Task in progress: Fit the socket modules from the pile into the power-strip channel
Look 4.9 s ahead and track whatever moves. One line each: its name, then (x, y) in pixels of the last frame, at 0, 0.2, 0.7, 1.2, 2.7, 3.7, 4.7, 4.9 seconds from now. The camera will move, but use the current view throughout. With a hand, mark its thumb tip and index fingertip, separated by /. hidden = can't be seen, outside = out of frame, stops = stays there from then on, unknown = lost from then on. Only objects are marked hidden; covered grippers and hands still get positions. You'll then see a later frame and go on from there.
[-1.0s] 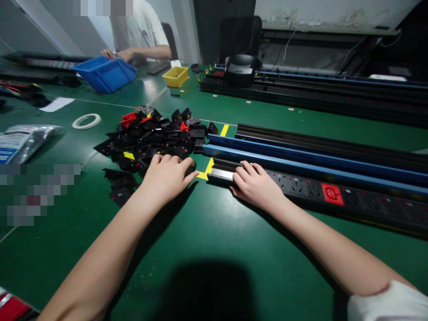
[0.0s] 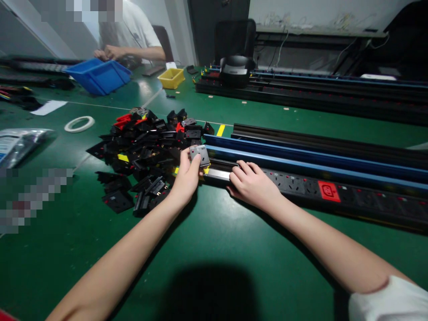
black socket module: (199, 155) (201, 164) (199, 160) (203, 165) (208, 167) (209, 168) (227, 169) (226, 170)
left hand: (197, 155)/(196, 149) (196, 159)/(195, 157) (195, 157)/(195, 150) (198, 158)/(199, 157) (208, 162)/(206, 152) (213, 167)/(206, 162) (209, 162)/(209, 167) (209, 161)/(208, 167)
right hand: (230, 185)/(233, 178) (230, 185)/(233, 179) (230, 185)/(233, 178) (230, 184)/(231, 177) (228, 184)/(236, 161) (229, 183)/(235, 161) (230, 185)/(221, 161) (230, 185)/(220, 163)

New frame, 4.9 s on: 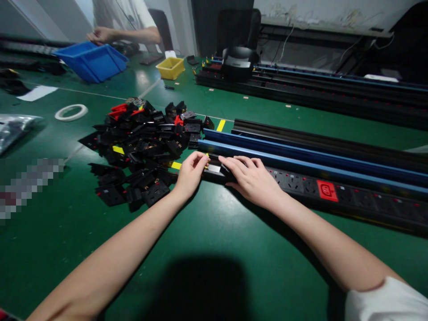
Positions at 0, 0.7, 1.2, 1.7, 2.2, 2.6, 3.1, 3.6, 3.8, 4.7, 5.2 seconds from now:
long black power strip with red outlet: (326, 191) (329, 191) (345, 194) stops
left hand: (208, 156)/(207, 162) (205, 154)/(204, 160) (206, 155)/(205, 161) (206, 155)/(205, 160) (200, 152)/(199, 158) (189, 151)/(184, 150) (190, 151)/(171, 140) (194, 159)/(169, 142) (195, 159)/(171, 142) (193, 159)/(184, 146) (193, 161)/(180, 147)
right hand: (229, 181)/(219, 158) (228, 182)/(216, 167) (227, 180)/(228, 173) (228, 181)/(227, 168) (228, 181)/(231, 172) stops

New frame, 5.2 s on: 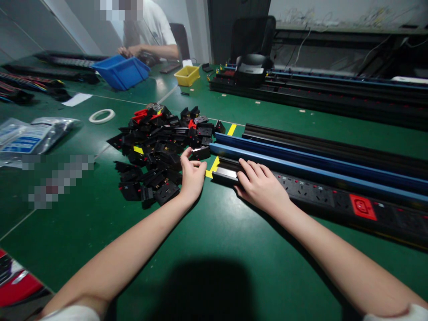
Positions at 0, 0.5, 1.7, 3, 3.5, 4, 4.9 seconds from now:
black socket module: (201, 153) (203, 154) (207, 160) (207, 164) (212, 164) stops
left hand: (204, 163)/(192, 150) (205, 164)/(195, 154) (208, 161)/(200, 152) (209, 155)/(209, 150) (212, 156)/(215, 151) (213, 155)/(215, 150) (212, 153)/(216, 155)

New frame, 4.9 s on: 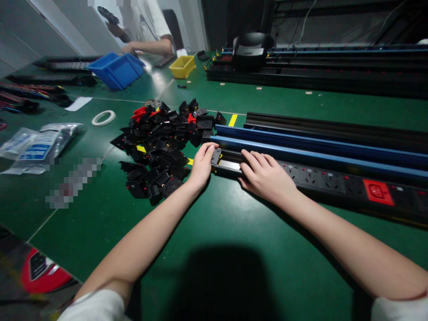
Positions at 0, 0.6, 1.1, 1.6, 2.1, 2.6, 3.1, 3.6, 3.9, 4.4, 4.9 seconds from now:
black socket module: (215, 156) (218, 157) (217, 157) (223, 159) (237, 164) (238, 163) (242, 160) (246, 160) (246, 160) hidden hidden
long black power strip with red outlet: (379, 192) (377, 191) (378, 191) (377, 191) (377, 192) (377, 192) (378, 193) (388, 195) (396, 196) stops
left hand: (214, 146)/(217, 148) (216, 147)/(221, 146) (221, 152)/(222, 145) (229, 157)/(216, 160) (231, 158)/(227, 168) (218, 148)/(219, 156) (217, 147)/(217, 156) (216, 148)/(217, 156) (216, 149)/(218, 157) (220, 155)/(223, 161) (221, 159)/(218, 160)
right hand: (242, 176)/(243, 167) (240, 176)/(244, 154) (240, 176)/(245, 154) (241, 176)/(244, 153) (242, 177)/(238, 151) (243, 176)/(231, 156) (243, 177)/(226, 162) (241, 176)/(235, 166) (240, 175)/(240, 168) stops

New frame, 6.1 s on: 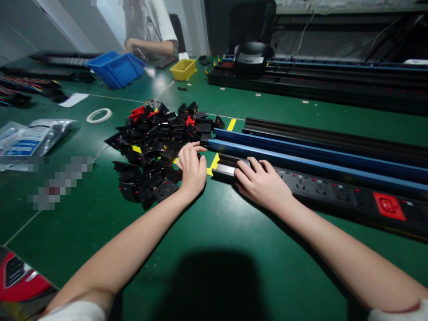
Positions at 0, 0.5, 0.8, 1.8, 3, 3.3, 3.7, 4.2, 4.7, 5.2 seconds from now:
black socket module: (199, 158) (209, 161) (210, 162) (211, 162) (215, 162) (213, 162) (213, 162) (213, 162) (213, 162) (225, 164)
left hand: (202, 158)/(205, 153) (207, 157)/(204, 152) (214, 158)/(210, 152) (213, 154)/(211, 153) (211, 155)/(217, 152) (216, 157)/(217, 151) (219, 160)/(216, 148) (220, 160)/(218, 147) (217, 158)/(216, 146) (221, 161)/(220, 155)
right hand: (239, 182)/(237, 173) (239, 182)/(237, 173) (239, 182)/(237, 173) (239, 181)/(237, 172) (239, 181)/(235, 160) (239, 181)/(242, 157) stops

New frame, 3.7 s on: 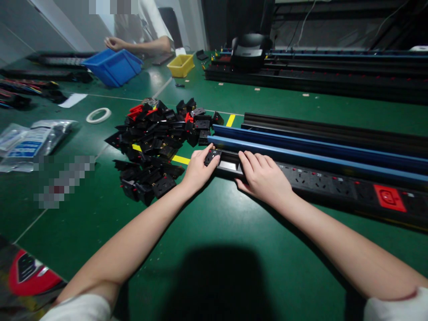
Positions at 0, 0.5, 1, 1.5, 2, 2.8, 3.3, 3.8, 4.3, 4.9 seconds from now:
black socket module: (213, 158) (213, 158) (213, 158) (224, 160) (232, 162) (233, 163) (233, 163) (234, 163) (237, 164) (240, 162)
long black power strip with red outlet: (390, 198) (389, 198) (389, 197) (388, 197) (387, 196) (387, 197) (395, 198) (397, 198) (413, 201) (411, 201)
left hand: (219, 156)/(215, 145) (219, 156)/(217, 143) (216, 154)/(215, 142) (220, 157)/(219, 151) (220, 159)/(221, 161) (222, 164)/(228, 155) (227, 168)/(224, 158) (224, 168)/(223, 163) (222, 165)/(226, 163) (176, 168)/(169, 159)
right hand: (239, 176)/(241, 153) (239, 176)/(241, 152) (239, 176)/(241, 152) (238, 176)/(241, 152) (239, 177)/(241, 152) (239, 176)/(241, 152) (239, 177)/(241, 152) (239, 177)/(241, 152) (240, 177)/(235, 154) (240, 177)/(228, 162)

